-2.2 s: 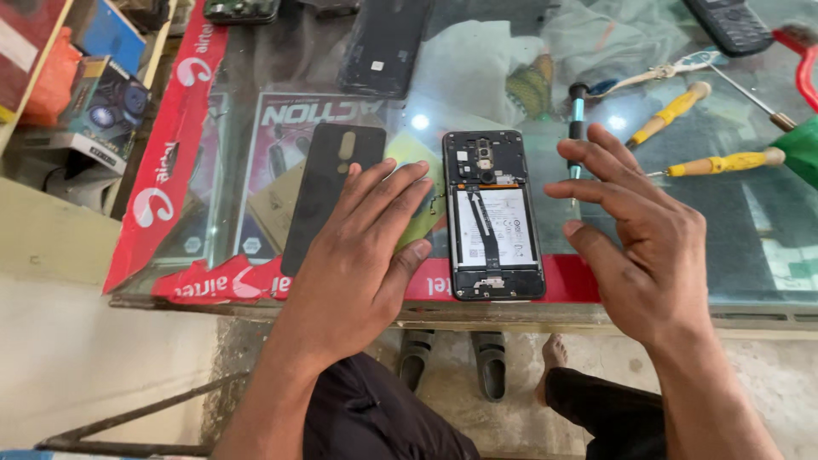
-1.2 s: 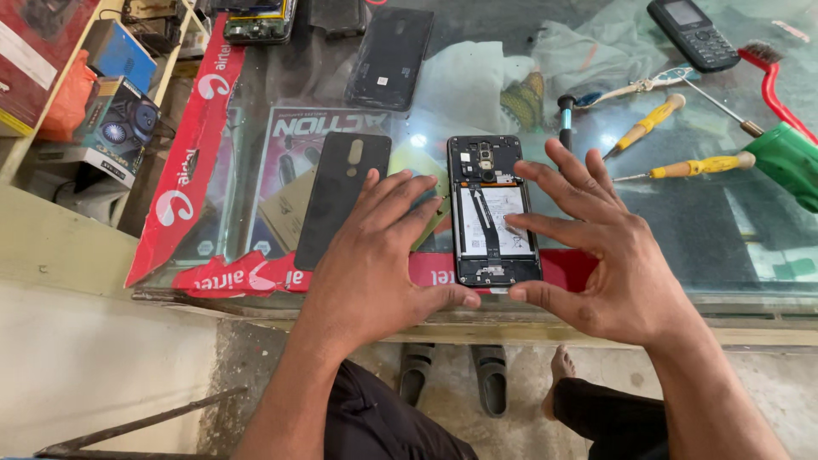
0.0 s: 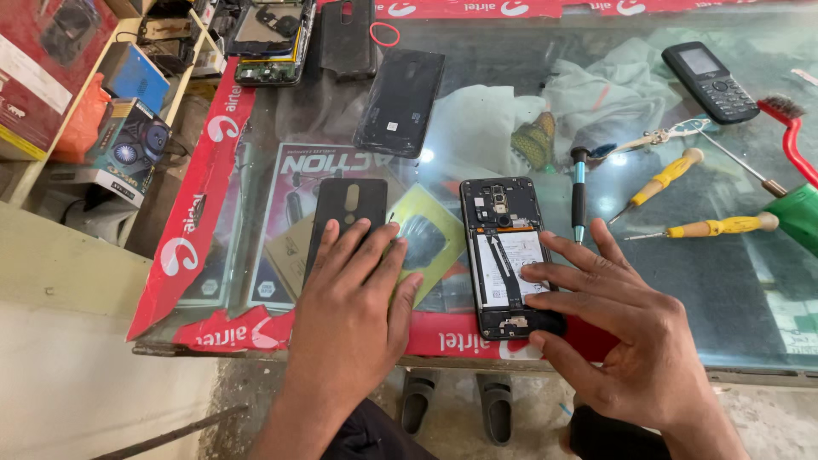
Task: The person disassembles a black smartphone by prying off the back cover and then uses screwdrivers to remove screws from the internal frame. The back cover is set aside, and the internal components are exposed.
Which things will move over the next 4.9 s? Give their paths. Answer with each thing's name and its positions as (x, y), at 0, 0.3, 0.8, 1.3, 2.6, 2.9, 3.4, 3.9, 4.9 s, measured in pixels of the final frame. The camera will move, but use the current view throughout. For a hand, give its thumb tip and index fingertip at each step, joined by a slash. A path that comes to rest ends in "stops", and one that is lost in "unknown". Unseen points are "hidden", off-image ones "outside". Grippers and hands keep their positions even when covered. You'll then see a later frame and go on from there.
matte black phone back cover: (345, 230) (334, 214) (338, 242) (338, 242) (338, 242) (340, 219) (339, 212) (308, 188) (312, 168)
glossy black back cover with white sticker: (400, 102) (400, 102) (400, 102) (400, 102) (400, 102) (400, 102) (400, 102) (400, 102) (389, 158)
teal and black precision screwdriver: (579, 202) (579, 202) (578, 204) (622, 127) (585, 119) (577, 126) (574, 126) stops
left hand: (413, 278)/(399, 242) (405, 254)/(382, 215) (475, 154)/(489, 148) (462, 196)/(505, 145) (353, 165)/(333, 133) (351, 255)/(334, 208) (382, 169)/(354, 91) (339, 145)/(355, 94) (379, 205)/(379, 188)
right hand: (538, 335)/(529, 298) (542, 341)/(536, 303) (586, 219)/(608, 228) (620, 141)/(606, 157) (571, 130)/(552, 126) (562, 140)/(544, 134) (560, 141)/(541, 136) (558, 141)/(538, 139) (559, 148)/(541, 147)

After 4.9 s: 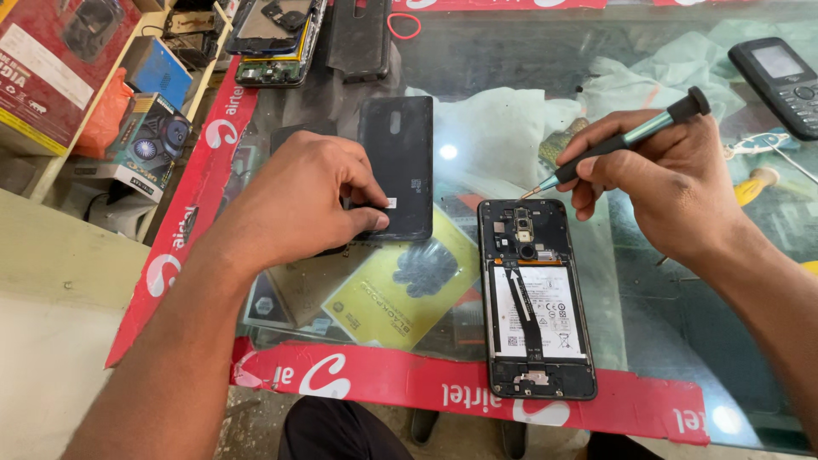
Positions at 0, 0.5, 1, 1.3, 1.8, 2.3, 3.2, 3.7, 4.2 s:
glossy black back cover with white sticker: (396, 169) (393, 144) stops
teal and black precision screwdriver: (613, 146) (612, 150) (612, 154) (613, 154) (607, 151) (603, 153) (635, 133) (645, 126) (649, 122)
small black bracket with metal tabs: (507, 230) (507, 230) (507, 230) (507, 230) (507, 230) (507, 230) (513, 248) stops
left hand: (383, 222)/(384, 203) (482, 212)/(510, 190) (479, 232)/(515, 203) (482, 233)/(519, 203) (480, 233)/(516, 202) (481, 232)/(517, 203) (497, 235)/(502, 225) (496, 234)/(510, 230) (500, 221)/(496, 218)
right hand: (595, 164)/(573, 161) (580, 172)/(570, 167) (580, 177)/(567, 174) (578, 177)/(567, 175) (581, 170)/(567, 176) (582, 164)/(566, 166) (614, 145)/(596, 150) (625, 137)/(603, 141) (631, 135)/(606, 139)

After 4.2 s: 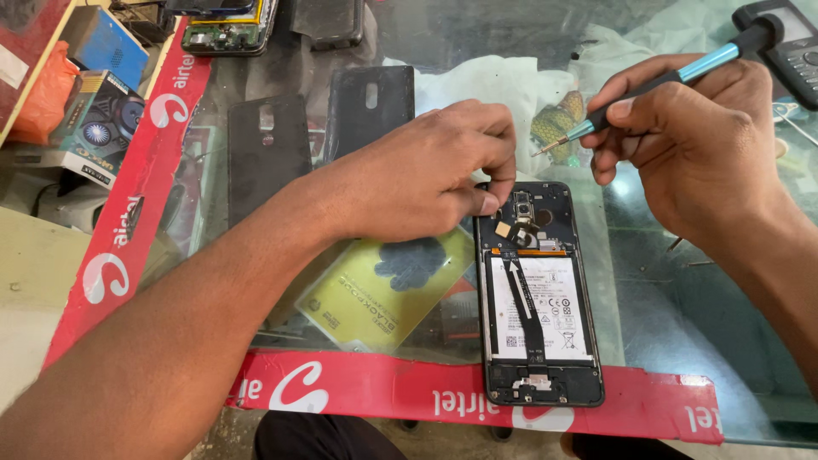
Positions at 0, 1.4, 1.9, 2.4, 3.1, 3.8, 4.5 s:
teal and black precision screwdriver: (654, 89) (711, 53) (655, 80) (623, 139) (639, 171) stops
small black bracket with metal tabs: (509, 230) hidden (363, 128) stops
left hand: (491, 204)/(486, 200) (486, 171)/(504, 140) (490, 173)/(519, 167) (484, 169)/(513, 167) (491, 173)/(515, 163) stops
right hand: (636, 104)/(607, 110) (635, 94)/(666, 28) (603, 114)/outside (597, 148)/(612, 52) (604, 154)/(610, 71) (676, 57)/(698, 104) (615, 128)/(648, 106)

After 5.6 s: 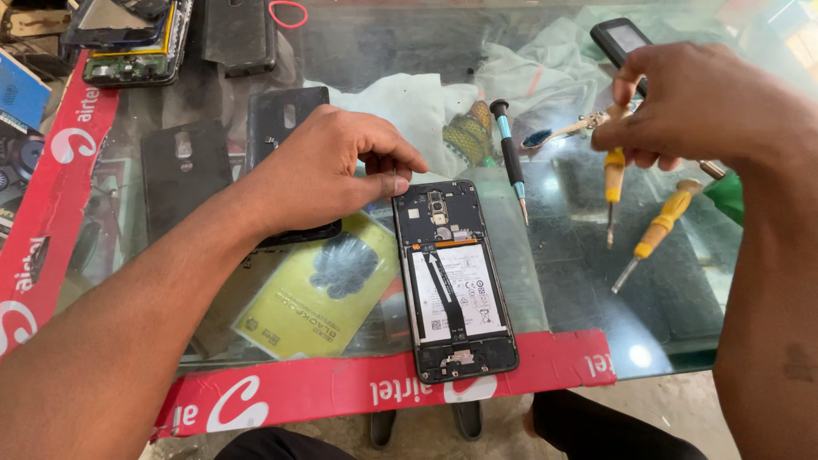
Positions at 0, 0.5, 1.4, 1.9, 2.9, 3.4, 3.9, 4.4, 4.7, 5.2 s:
yellow screwdriver: (615, 166) (535, 72) (507, 109) (505, 123) (505, 123) (530, 123) (527, 127) (532, 128) (538, 126) (570, 103)
yellow screwdriver: (657, 233) (640, 232) (593, 230) stops
left hand: (403, 186)/(422, 167) (409, 215)/(426, 177) (405, 237)/(444, 186) stops
right hand: (604, 139)/(634, 113) (558, 45)/outside (504, 130)/(544, 45) (487, 154)/(541, 50) (491, 173)/(541, 55) (503, 160)/(537, 48) (502, 166)/(519, 67) (501, 157)/(523, 43) (508, 150)/(545, 23) (538, 111)/(590, 29)

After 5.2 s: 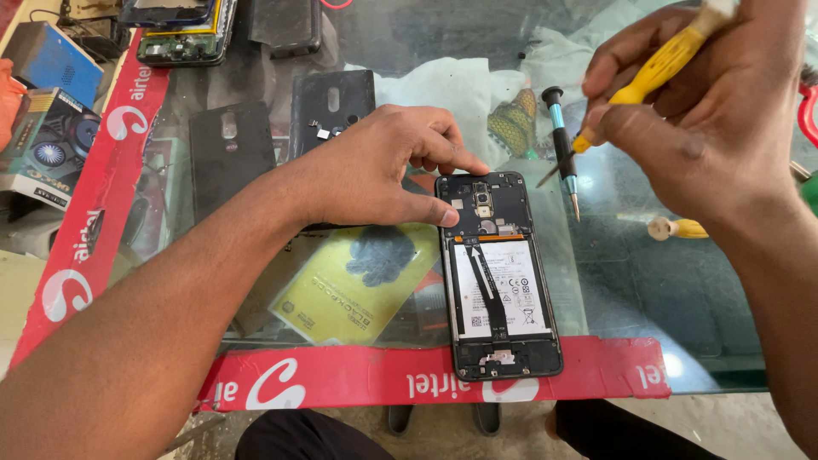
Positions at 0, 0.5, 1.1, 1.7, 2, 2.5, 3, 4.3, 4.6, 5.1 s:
teal and black precision screwdriver: (562, 151) (562, 151) (569, 152) (573, 101) (568, 108) (566, 112) (566, 110) (567, 109) (595, 97) (569, 160)
yellow screwdriver: (639, 89) (551, 152) (533, 175) stops
right hand: (597, 98)/(670, 5) (532, 162)/(529, 87) (568, 155)/(572, 94) (581, 93)/outside (577, 103)/(592, 9) (570, 107)/(586, 15) (570, 104)/(585, 13) (570, 104)/(585, 13) (591, 91)/outside (544, 154)/(550, 108)

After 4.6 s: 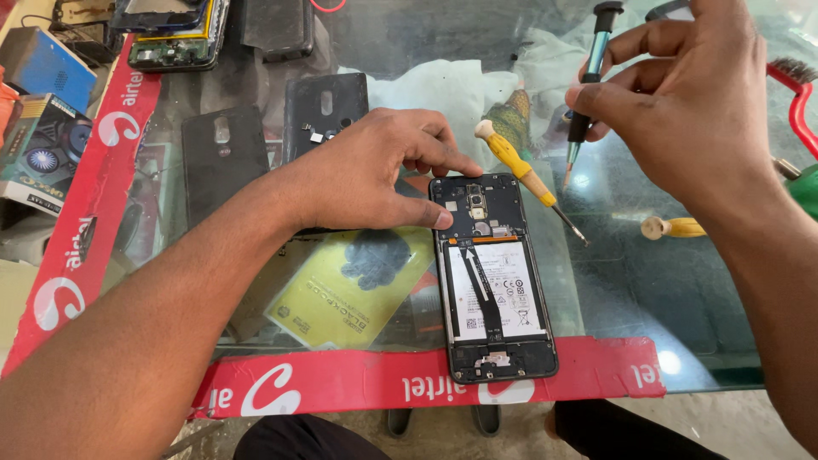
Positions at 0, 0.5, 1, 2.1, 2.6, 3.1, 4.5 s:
teal and black precision screwdriver: (585, 97) (560, 160) stops
yellow screwdriver: (525, 176) (525, 176) (532, 144) (554, 102) (558, 117) (572, 112) (581, 104)
right hand: (581, 91)/outside (536, 154)/(542, 109) (538, 150)/(535, 93) (551, 115)/(558, 70) (538, 144)/(602, 6) (538, 142)/outside (561, 121)/(589, 22)

